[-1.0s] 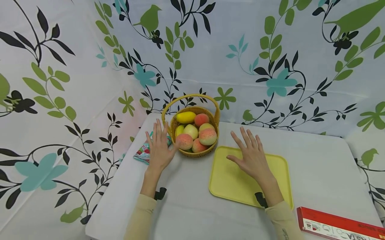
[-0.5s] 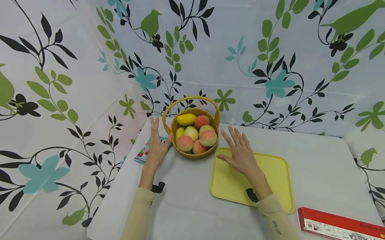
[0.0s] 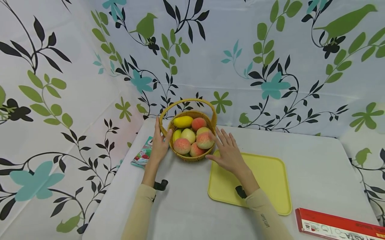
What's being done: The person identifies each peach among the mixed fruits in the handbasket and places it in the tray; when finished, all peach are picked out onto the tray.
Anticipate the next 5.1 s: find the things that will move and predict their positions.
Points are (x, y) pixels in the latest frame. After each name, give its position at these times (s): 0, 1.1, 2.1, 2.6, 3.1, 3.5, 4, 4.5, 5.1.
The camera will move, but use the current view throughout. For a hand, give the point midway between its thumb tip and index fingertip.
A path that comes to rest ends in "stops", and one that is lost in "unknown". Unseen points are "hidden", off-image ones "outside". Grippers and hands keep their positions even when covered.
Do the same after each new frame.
pink and cream peach: (205, 140) (204, 141) (230, 142) (230, 149) (225, 156) (223, 156) stops
right hand: (205, 144) (198, 141) (224, 142) (224, 148) (218, 154) (217, 154) stops

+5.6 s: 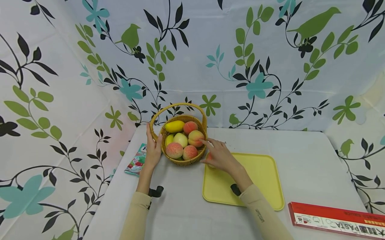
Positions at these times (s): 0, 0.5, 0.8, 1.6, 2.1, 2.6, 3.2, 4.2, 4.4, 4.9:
pink speckled peach: (174, 151) (174, 151) (174, 151) (173, 150) (173, 151) (181, 152) (207, 151) (234, 156) stops
right hand: (197, 150) (177, 154) (169, 154) (167, 150) (168, 151) (176, 152) (202, 150) (229, 154) (229, 156) (228, 158)

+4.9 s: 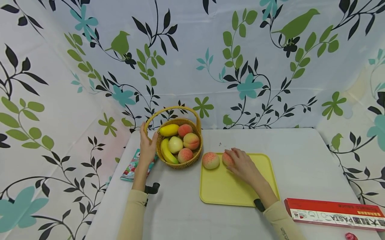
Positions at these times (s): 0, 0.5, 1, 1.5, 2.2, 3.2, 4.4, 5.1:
right hand: (223, 159) (224, 158) (222, 155) (206, 150) (178, 149) (174, 158) (175, 156) (177, 153)

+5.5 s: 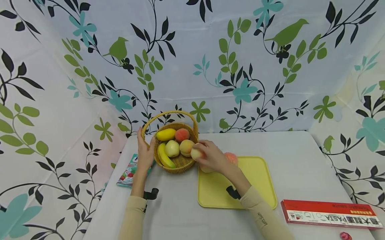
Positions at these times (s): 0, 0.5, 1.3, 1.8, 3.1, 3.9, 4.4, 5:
pink and cream peach: (197, 153) (237, 155) (252, 163) (251, 163) hidden (252, 162) stops
right hand: (191, 154) (231, 154) (245, 161) (245, 160) (227, 152) (187, 147) (179, 148) (180, 148)

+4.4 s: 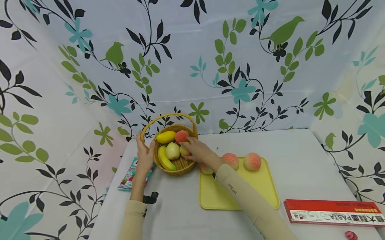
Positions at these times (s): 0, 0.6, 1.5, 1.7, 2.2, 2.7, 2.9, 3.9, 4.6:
yellow peach with red blush: (187, 151) (187, 151) (187, 150) (191, 149) (208, 159) (213, 177) (211, 182) (212, 187) (207, 183)
right hand: (179, 150) (180, 150) (181, 152) (184, 150) (202, 160) (208, 179) (207, 183) (208, 188) (208, 187)

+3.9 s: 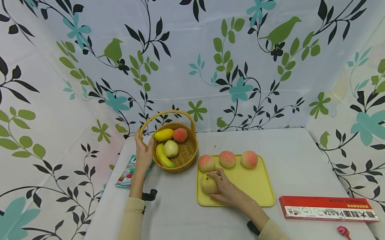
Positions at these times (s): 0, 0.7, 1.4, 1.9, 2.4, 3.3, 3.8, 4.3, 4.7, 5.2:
red peach: (180, 135) (180, 135) (180, 135) (180, 135) (180, 135) (178, 135) (179, 136) (180, 137) (191, 139) (223, 148)
right hand: (205, 185) (205, 183) (199, 167) (183, 152) (169, 140) (174, 136) (174, 137) (174, 137) (186, 139) (218, 148)

